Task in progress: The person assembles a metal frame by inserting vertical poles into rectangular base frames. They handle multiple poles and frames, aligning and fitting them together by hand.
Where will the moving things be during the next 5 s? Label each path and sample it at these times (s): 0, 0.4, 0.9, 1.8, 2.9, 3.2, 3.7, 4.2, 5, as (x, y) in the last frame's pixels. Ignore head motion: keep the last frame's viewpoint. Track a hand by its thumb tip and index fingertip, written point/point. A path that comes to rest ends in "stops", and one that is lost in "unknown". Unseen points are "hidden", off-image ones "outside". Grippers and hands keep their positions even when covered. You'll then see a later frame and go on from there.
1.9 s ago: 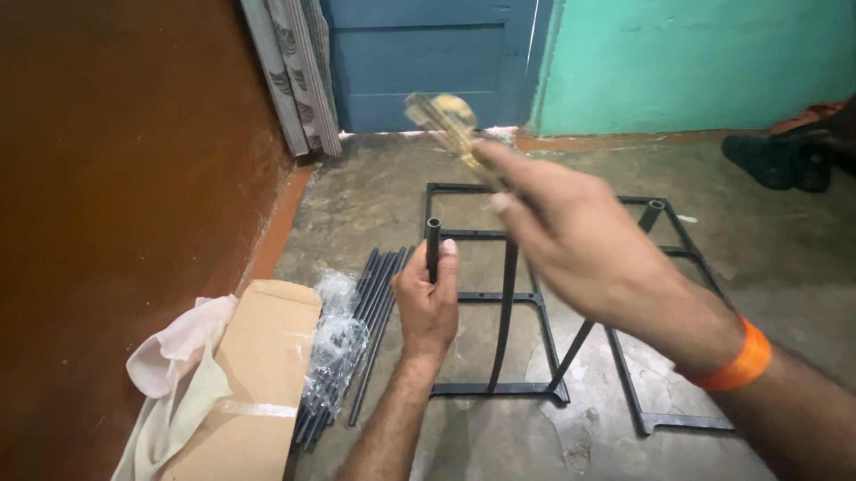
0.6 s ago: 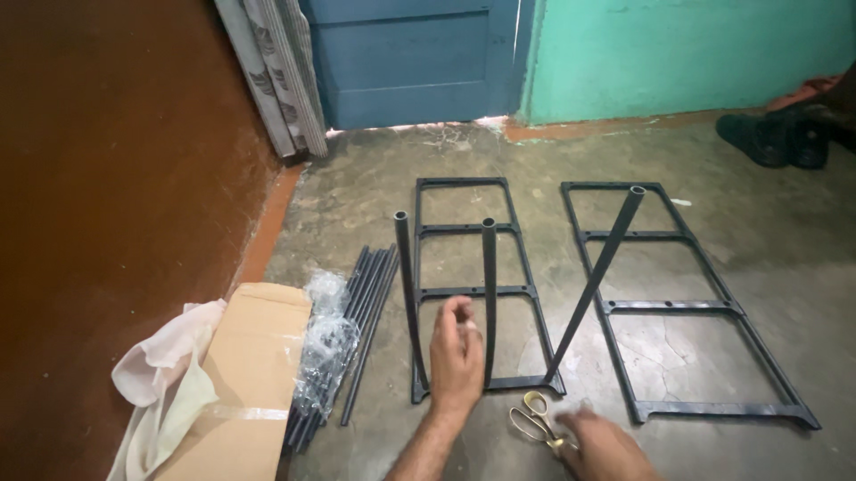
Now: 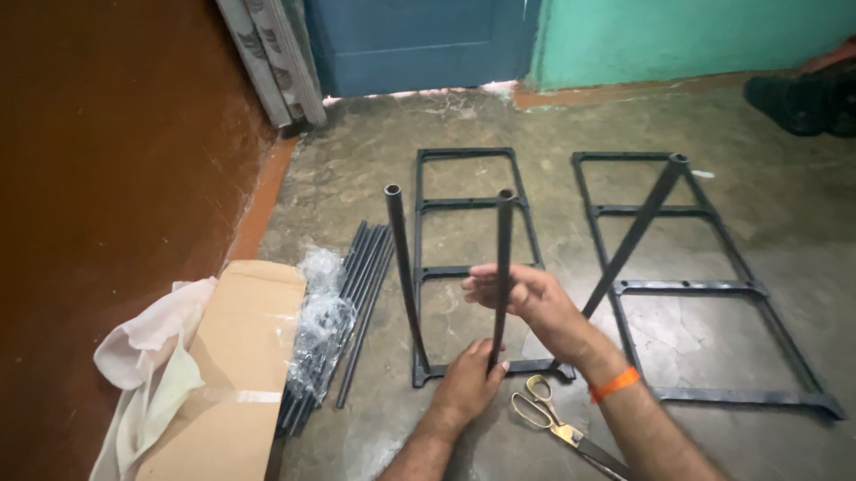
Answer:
black pole: (502, 287) (477, 272) (493, 260) (522, 277) (512, 288) (521, 290) (512, 283) stops
left hand: (505, 363)/(501, 346) (498, 379)/(499, 362) (501, 380)/(496, 363) (498, 378)/(496, 361) (497, 379)/(489, 367) (497, 378)/(492, 364) (510, 367)/(503, 337) (506, 360)/(503, 346) (490, 368)/(492, 357)
right hand: (515, 292)/(476, 276) (517, 277)/(506, 317) (531, 277)/(505, 301) (503, 312)/(505, 306) (500, 346)/(495, 334) (500, 347)/(499, 333) (520, 357)/(518, 320) (589, 376)/(592, 354) (565, 378)/(569, 357)

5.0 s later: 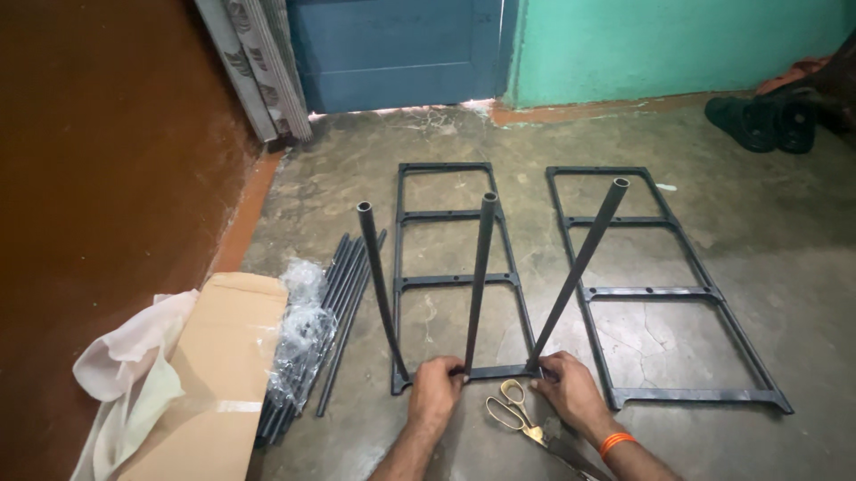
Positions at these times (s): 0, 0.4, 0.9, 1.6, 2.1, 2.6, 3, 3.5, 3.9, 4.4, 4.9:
brass-handled scissors: (534, 433) (534, 433) (534, 433) (534, 433) (534, 432) (550, 455) stops
black ladder-shaped frame: (456, 279) (462, 279) (464, 278) (453, 283) (451, 281) (456, 282) (456, 285) (457, 283) (462, 281) (516, 280) (524, 285)
black ladder-shaped frame: (638, 266) (638, 266) (638, 266) (638, 266) (638, 266) (638, 266) (638, 266) (652, 264) (710, 272) (790, 309) (824, 346)
black pole: (381, 297) (384, 295) (364, 279) (318, 269) (318, 269) (317, 267) (319, 271) (322, 273) (324, 264) (351, 234) (352, 210)
black pole: (477, 291) (478, 294) (451, 289) (395, 286) (390, 289) (388, 293) (389, 298) (388, 298) (387, 292) (387, 281) (375, 255)
left hand: (462, 375)/(463, 363) (466, 381)/(463, 363) (444, 372)/(442, 363) (443, 383)/(424, 386) (493, 399)/(456, 377) (497, 404)/(466, 383) (501, 404)/(469, 388) (494, 408)/(475, 385) (487, 405)/(470, 386) (463, 419)/(454, 390) (429, 414)/(424, 379)
right hand: (533, 383)/(537, 363) (537, 391)/(538, 368) (524, 402)/(521, 378) (514, 437)/(504, 399) (545, 456)/(547, 430) (530, 386)/(534, 364) (560, 357)/(554, 323) (614, 372)/(605, 343) (655, 374)/(643, 339) (665, 377)/(681, 353) (592, 362)/(570, 319)

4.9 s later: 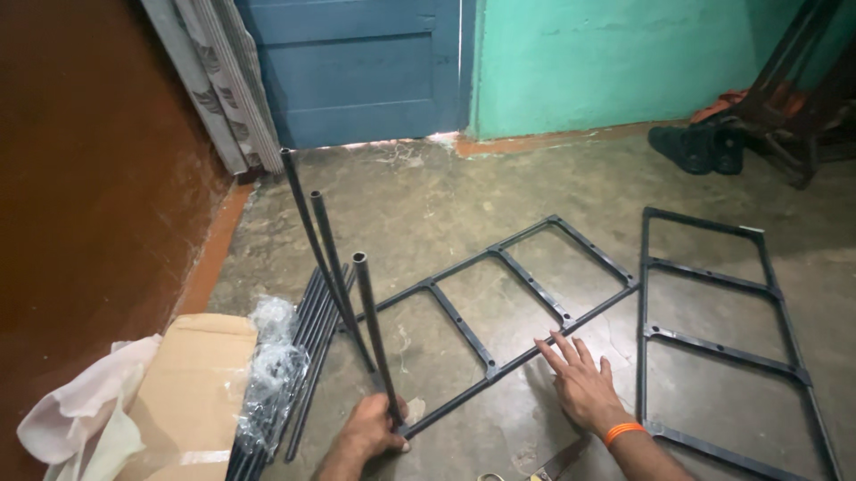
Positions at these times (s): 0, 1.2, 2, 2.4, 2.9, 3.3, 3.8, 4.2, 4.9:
black ladder-shaped frame: (492, 310) (520, 340) (508, 347) stops
black pole: (316, 247) (349, 217) (320, 229) stops
black pole: (344, 289) (340, 263) (309, 281) stops
left hand: (406, 450)/(400, 414) (373, 423)/(366, 395) (359, 430)/(347, 408) (362, 431)/(351, 410) (358, 422)/(351, 402) (358, 414)/(353, 405) (334, 412)/(340, 403) (319, 406)/(310, 397) (305, 404)/(303, 402)
right hand: (563, 382)/(539, 341) (547, 405)/(541, 396) (569, 384)/(570, 354) (570, 383)/(570, 351) (562, 384)/(563, 349) (493, 415)/(483, 391) (488, 424)/(478, 399) stops

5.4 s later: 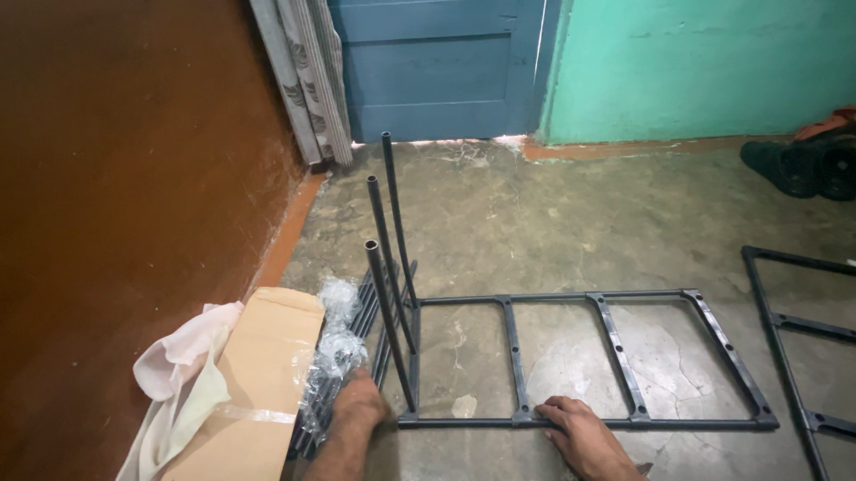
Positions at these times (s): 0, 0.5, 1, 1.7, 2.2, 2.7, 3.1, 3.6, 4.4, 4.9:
black pole: hidden hidden (364, 290) (354, 168) (349, 174) (487, 207) (551, 301) (532, 312) (525, 312) (548, 298)
black pole: hidden hidden (362, 273) (342, 154) (331, 154) (484, 187) (544, 288) (526, 293) (521, 297) (495, 283)
left hand: (385, 411)/(355, 375) (378, 368)/(362, 352) (380, 334)/(375, 338) (351, 239)/(365, 228) (346, 222)/(362, 210) (477, 268)/(483, 273) (538, 359)/(540, 357) (523, 354)/(528, 356) (508, 358)/(513, 346) (497, 357)/(490, 344)
right hand: (549, 436)/(538, 407) (548, 436)/(537, 408) (548, 437)/(537, 406) (547, 436)/(535, 406) (545, 436)/(534, 405) (543, 428)/(534, 395) (537, 370)/(528, 381) (530, 357)/(515, 367) (518, 357)/(506, 358) (538, 352)/(533, 343)

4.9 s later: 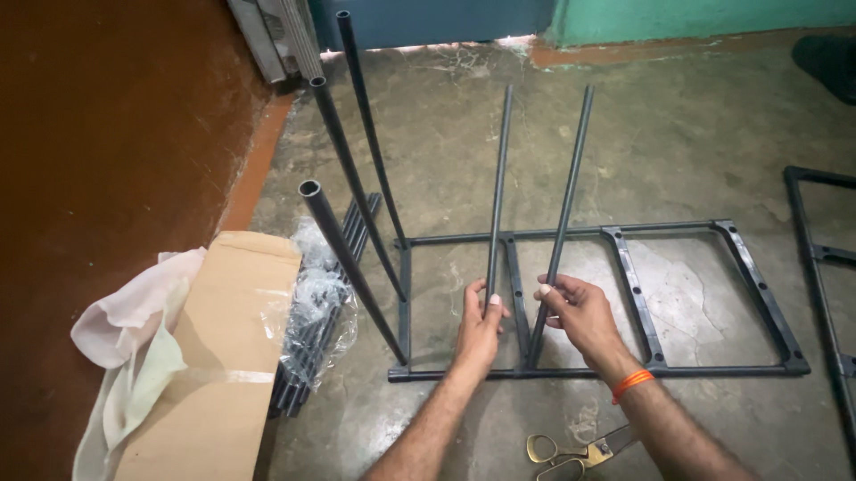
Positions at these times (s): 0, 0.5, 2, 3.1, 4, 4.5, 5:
black pole: (559, 230) (570, 166) (573, 124) (527, 118) (531, 125) stops
black pole: (498, 214) (485, 244) (485, 254) (481, 253) (480, 257) (480, 259) (481, 235)
left hand: (499, 297)/(490, 282) (493, 315)/(483, 301) (496, 318)/(488, 305) (493, 319)/(486, 308) (492, 321)/(486, 310) (492, 322)/(485, 309) (493, 308)/(483, 295)
right hand: (545, 291)/(539, 281) (535, 253)/(534, 241) (526, 214)/(535, 198) (510, 219)/(515, 208) (507, 217)/(509, 192) (514, 198)/(516, 191) (518, 196)/(522, 185)

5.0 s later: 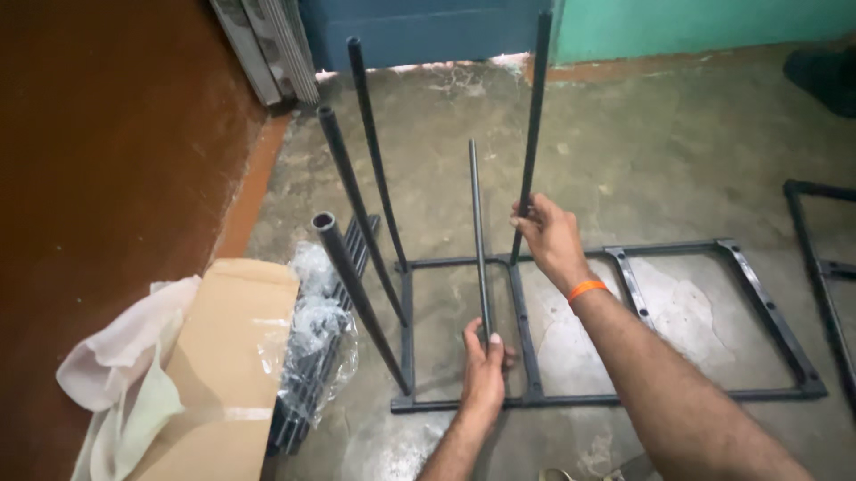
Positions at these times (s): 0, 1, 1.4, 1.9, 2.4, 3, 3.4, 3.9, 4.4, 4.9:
black pole: (480, 261) (516, 198) (550, 193) (548, 209) (558, 219) (562, 218) (560, 223) (554, 224) (540, 223) (548, 226)
left hand: (495, 337)/(484, 322) (523, 321)/(505, 290) (522, 297)/(521, 267) (563, 245)/(545, 203) (595, 201)/(592, 176) (601, 203)/(595, 183) (602, 199)/(592, 180) (613, 150)/(597, 151) (574, 135)/(569, 172) (596, 130)/(571, 180)
right hand: (516, 221)/(520, 210) (513, 303)/(507, 286) (518, 281)/(521, 271) (544, 291)/(535, 277) (538, 295)/(531, 276) (536, 292)/(532, 281) (535, 295)/(530, 285) (530, 294)/(532, 286) (526, 297)/(538, 291) (542, 277)/(535, 248)

